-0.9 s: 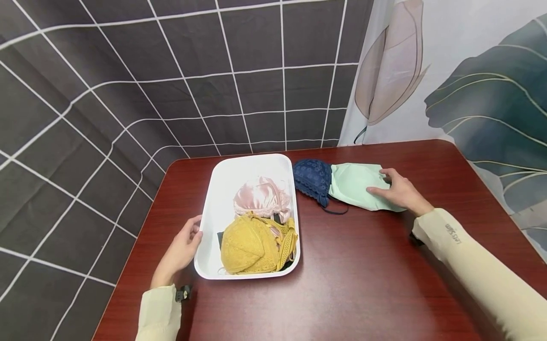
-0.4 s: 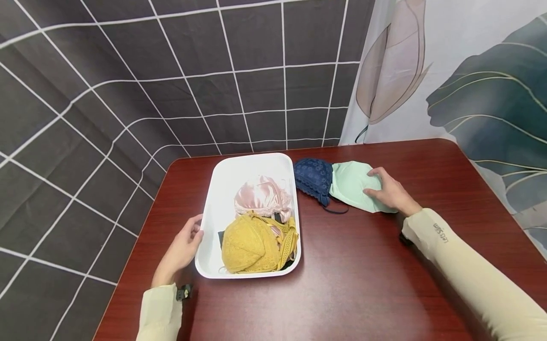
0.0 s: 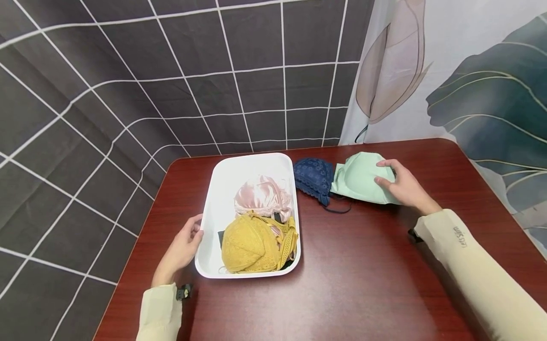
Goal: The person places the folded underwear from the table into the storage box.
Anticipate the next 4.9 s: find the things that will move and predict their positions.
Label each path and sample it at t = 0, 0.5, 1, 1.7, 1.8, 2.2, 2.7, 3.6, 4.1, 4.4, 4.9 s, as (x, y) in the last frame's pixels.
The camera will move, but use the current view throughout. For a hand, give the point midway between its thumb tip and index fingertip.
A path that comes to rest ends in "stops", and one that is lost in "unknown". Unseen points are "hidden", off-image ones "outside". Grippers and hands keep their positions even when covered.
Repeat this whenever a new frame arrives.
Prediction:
folded mint green bra: (366, 178) (361, 160) (317, 155) (254, 183) (254, 186) (255, 192) stops
right hand: (383, 170) (381, 156) (338, 153) (266, 180) (265, 182) (264, 187) (276, 172) (327, 166) (324, 170) (321, 169) (322, 166)

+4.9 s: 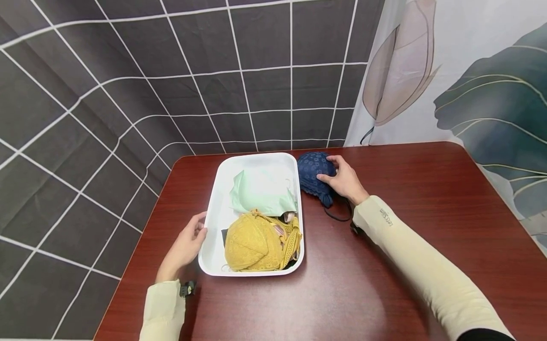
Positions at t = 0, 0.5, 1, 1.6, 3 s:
folded navy blue lace bra: (315, 174) (314, 171) (312, 158) (279, 146) (248, 183)
right hand: (327, 166) (323, 164) (326, 148) (314, 134) (262, 176)

